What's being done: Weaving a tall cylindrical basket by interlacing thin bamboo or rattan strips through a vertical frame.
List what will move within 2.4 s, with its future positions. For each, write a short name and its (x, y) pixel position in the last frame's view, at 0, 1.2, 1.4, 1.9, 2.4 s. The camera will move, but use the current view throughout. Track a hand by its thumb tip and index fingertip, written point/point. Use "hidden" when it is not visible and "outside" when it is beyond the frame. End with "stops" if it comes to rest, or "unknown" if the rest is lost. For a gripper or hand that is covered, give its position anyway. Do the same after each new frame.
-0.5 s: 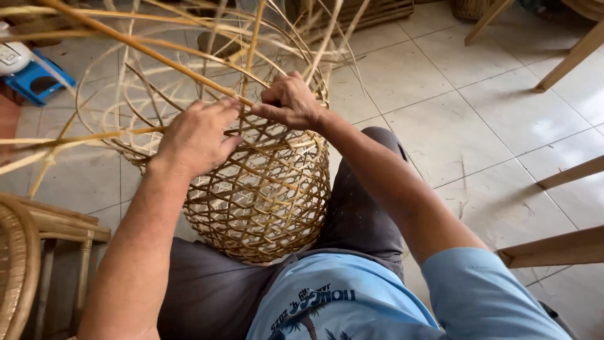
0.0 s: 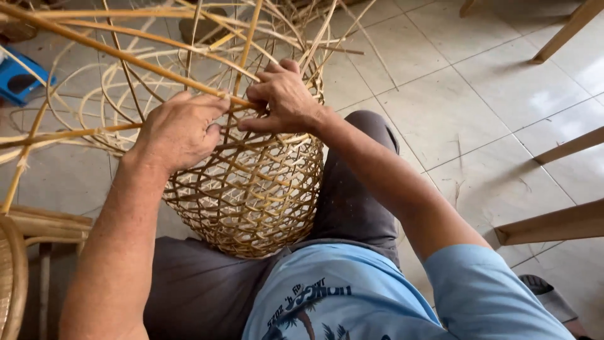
long thick yellow bamboo strip: (127, 58) (126, 74) (127, 70) (132, 72) (126, 68)
left hand: (210, 125)/(223, 106) (221, 121)/(227, 117) (222, 120)/(229, 115) (218, 131)/(226, 124) (248, 127)/(243, 113)

